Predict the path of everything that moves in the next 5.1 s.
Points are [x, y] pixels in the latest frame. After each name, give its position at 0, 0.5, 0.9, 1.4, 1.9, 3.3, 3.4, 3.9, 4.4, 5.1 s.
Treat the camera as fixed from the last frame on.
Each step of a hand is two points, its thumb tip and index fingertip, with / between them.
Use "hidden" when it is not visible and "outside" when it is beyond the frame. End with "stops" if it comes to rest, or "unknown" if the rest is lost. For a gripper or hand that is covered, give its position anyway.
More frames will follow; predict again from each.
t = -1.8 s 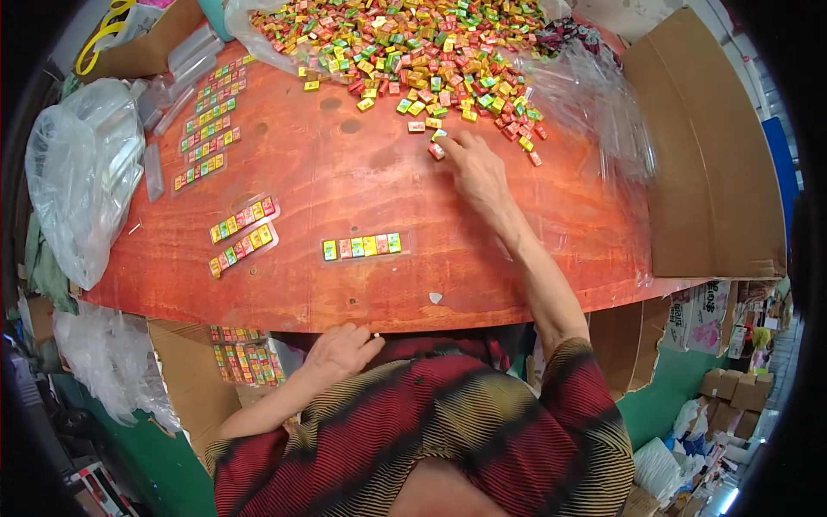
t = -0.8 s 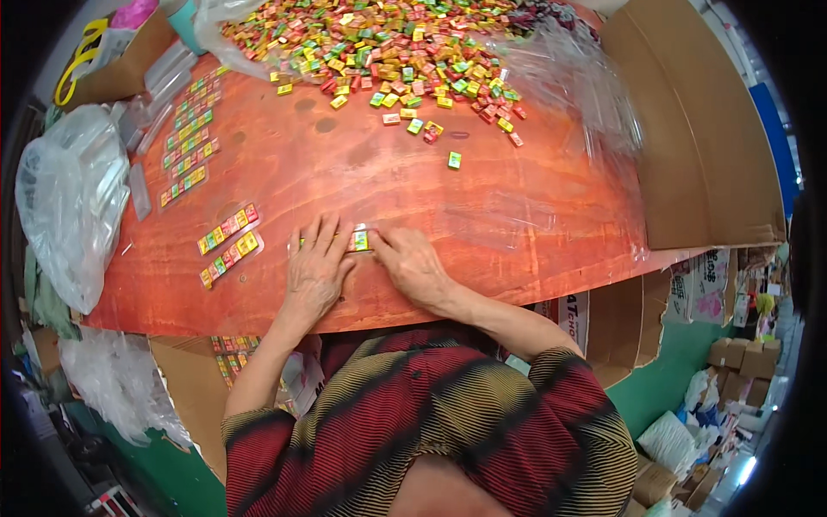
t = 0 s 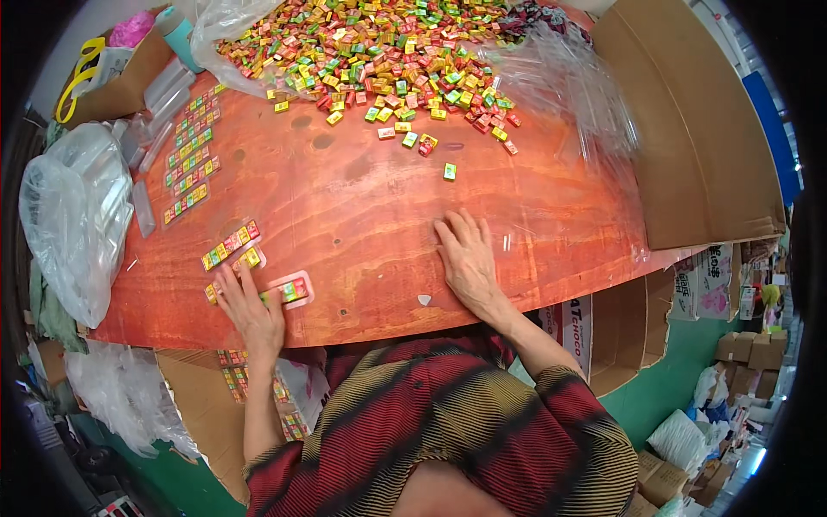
clear tray of colorful candies: [282, 293] [260, 288] [238, 282] stops
clear plastic candy tray: [468, 240] [433, 229] [395, 241] [400, 254] stops
green wrapped candy: [450, 171] [450, 171] [450, 171] [450, 171] [422, 192] hidden hidden hidden hidden hidden
left hand: [272, 290]/[246, 263] [277, 268]/[254, 237] [418, 279]/[409, 238] [358, 132]/[346, 104] [363, 206]/[359, 173] [363, 185]/[366, 170] [365, 187]/[369, 170] [363, 197]/[356, 171] [360, 202]/[360, 180] [367, 214]/[360, 177]
right hand: [442, 250]/[440, 224] [502, 212]/[500, 196] [473, 154]/[467, 136] [380, 117]/[383, 88] [421, 172]/[416, 152] [390, 182]/[396, 170] [389, 186]/[391, 176] [390, 194]/[380, 180] [405, 164]/[410, 159] [410, 195]/[410, 187]

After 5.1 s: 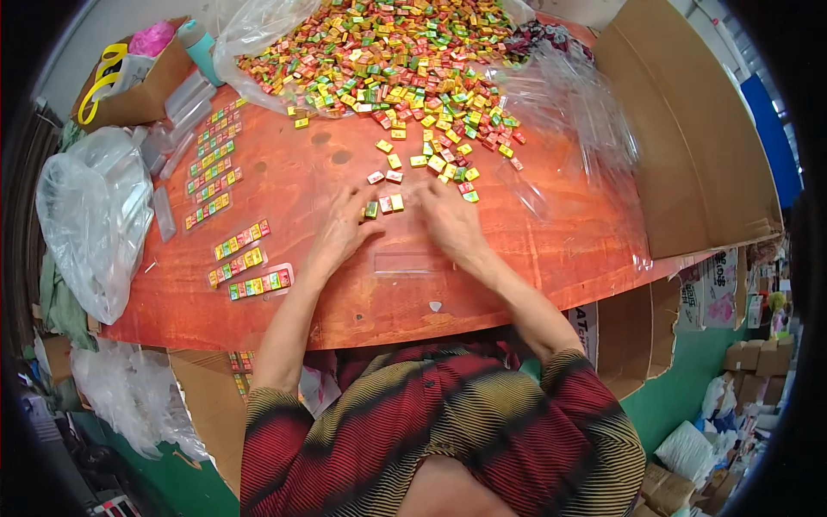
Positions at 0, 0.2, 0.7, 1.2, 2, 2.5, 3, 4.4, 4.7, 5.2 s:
yellow wrapped candy: [397, 202] [404, 201] [418, 208] [418, 195] [418, 199] [415, 222] [417, 214] stops
left hand: [383, 226]/[378, 191] [397, 221]/[397, 190] [412, 217]/[415, 198] [412, 206]/[417, 186] [411, 209]/[418, 188] [410, 231]/[416, 211] [410, 226]/[416, 205] stops
right hand: [424, 209]/[424, 201] [440, 208]/[440, 203] [447, 208]/[444, 198] [454, 210]/[456, 201] [443, 222]/[454, 208] [440, 210]/[450, 199] [441, 219]/[444, 205] [470, 211]/[465, 196] [469, 216]/[464, 199] [443, 230]/[442, 208]

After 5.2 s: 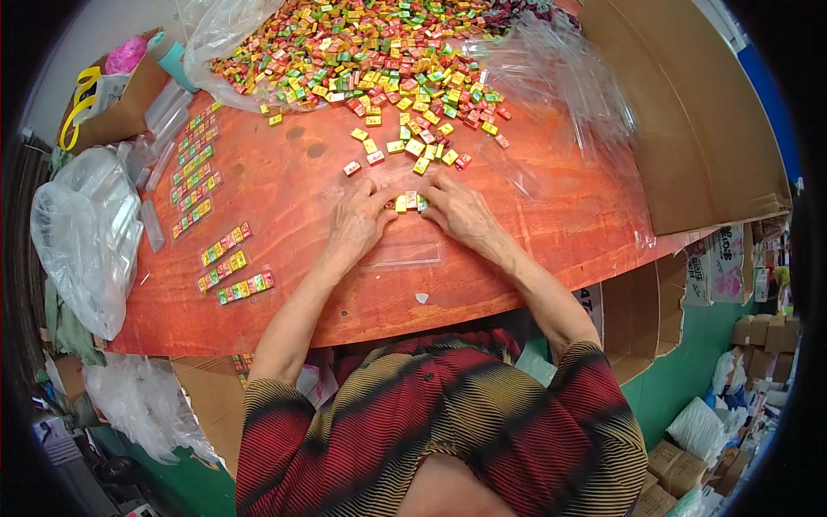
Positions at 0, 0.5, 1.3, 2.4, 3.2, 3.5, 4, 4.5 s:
clear tray of colorful candies: [246, 287] [246, 287] [246, 287] [246, 287] [246, 287] [240, 292] [202, 278] [188, 278]
clear tray of colorful candies: [226, 244] [226, 244] [226, 244] [226, 244] [226, 244] [226, 248] [193, 238] [188, 235]
clear tray of colorful candies: [222, 270] [222, 270] [222, 270] [222, 270] [222, 270] [227, 274] [195, 258] [191, 254]
clear plastic candy tray: [401, 255] [401, 255] [401, 255] [394, 252] [302, 306] [270, 305] [213, 296] [194, 297]
pink wrapped candy: [411, 199] [410, 213] [412, 206] [408, 248] hidden hidden hidden hidden
yellow wrapped candy: [401, 203] [401, 213] [401, 207] [397, 250] hidden hidden hidden hidden
left hand: [395, 218]/[400, 192] [394, 223]/[397, 203] [378, 227]/[378, 192] [404, 296]/[377, 251] [351, 313]/[318, 278] [297, 301]/[263, 277] [221, 298]/[207, 270] [238, 283]/[220, 260]
right hand: [428, 216]/[426, 194] [421, 225]/[414, 205] [454, 203]/[450, 182] [422, 306]/[430, 245] [344, 326]/[326, 278] [254, 277]/[239, 243] [215, 275]/[203, 251] [530, 187]/[538, 172]

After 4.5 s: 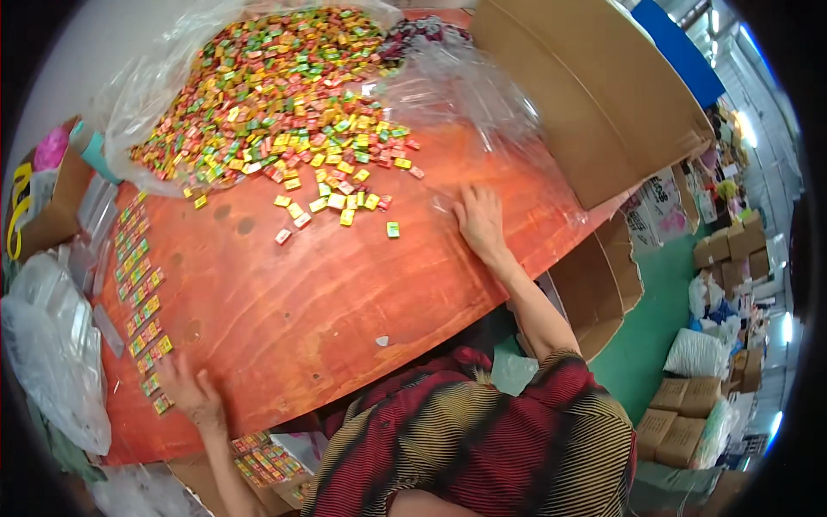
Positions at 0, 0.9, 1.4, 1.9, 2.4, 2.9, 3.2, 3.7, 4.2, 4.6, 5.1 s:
clear plastic candy tray: [463, 207] [382, 295] [356, 308] [301, 355] [335, 332] [333, 326] [337, 329] [325, 337] [305, 354] [335, 335] [316, 328]
clear plastic candy tray: hidden hidden [406, 238] [428, 241] [428, 241] [428, 241] [428, 241] [428, 241] [389, 292] [397, 278] hidden
clear plastic candy tray: hidden hidden hidden hidden hidden [539, 198] [486, 208] [442, 237] [459, 210] [457, 204] hidden
green wrapped candy: [393, 230] [393, 230] [354, 256] [319, 280] [322, 232] stops
left hand: [206, 373]/[182, 355] [418, 321]/[413, 309] [394, 322]/[386, 310] [323, 361]/[315, 356] [366, 329]/[360, 320] [359, 330]/[353, 323] [366, 331]/[362, 322] [357, 343]/[350, 332] [337, 353]/[328, 342] [369, 334]/[360, 321] [355, 316]/[334, 296]
right hand: [451, 207]/[455, 190] [479, 243]/[479, 228] [422, 261]/[413, 247] [327, 288]/[321, 277] [452, 231]/[452, 209] [522, 219]/[531, 204] [494, 228]/[486, 203] [452, 245]/[443, 231] [402, 312]/[392, 287] [444, 228]/[439, 211] [414, 275]/[409, 256]

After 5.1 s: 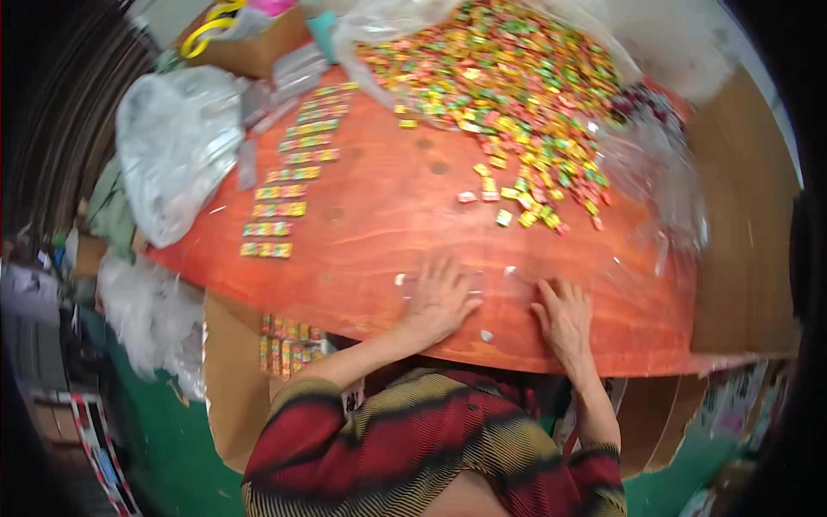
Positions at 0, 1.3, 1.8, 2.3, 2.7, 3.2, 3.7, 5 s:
red wrapped candy: [467, 196] hidden [441, 220] [431, 211] [417, 214] hidden hidden hidden
left hand: [475, 300]/[471, 272] [459, 228]/[454, 210] [444, 229]/[444, 211] [434, 221]/[422, 215] [424, 235]/[413, 203] [457, 234]/[457, 199] [491, 241]/[493, 205] [486, 235]/[485, 209]
right hand: [544, 304]/[551, 285] [471, 211]/[469, 203] [475, 213]/[468, 199] [481, 204]/[479, 199] [442, 208]/[441, 192] [486, 211]/[484, 205] [519, 227]/[515, 206] [511, 235]/[511, 218]

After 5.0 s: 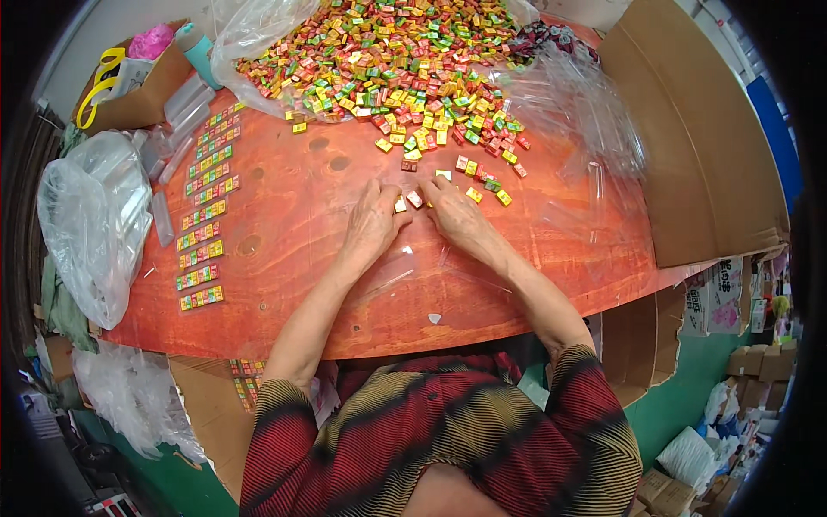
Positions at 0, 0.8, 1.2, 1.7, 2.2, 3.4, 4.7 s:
clear plastic candy tray: [381, 278] [381, 278] [381, 278] [381, 278] [381, 278] [381, 278] [351, 279]
left hand: [408, 217]/[399, 191] [428, 211]/[427, 191] [418, 204]/[415, 184] [409, 211]/[408, 191] [419, 213]/[419, 192] [412, 228]/[416, 205] [373, 318]/[344, 276]
right hand: [433, 209]/[428, 192] [458, 193]/[457, 185] [457, 184]/[455, 176] [462, 195]/[461, 186] [479, 209]/[477, 197] [433, 221]/[428, 204] [376, 326]/[381, 267]

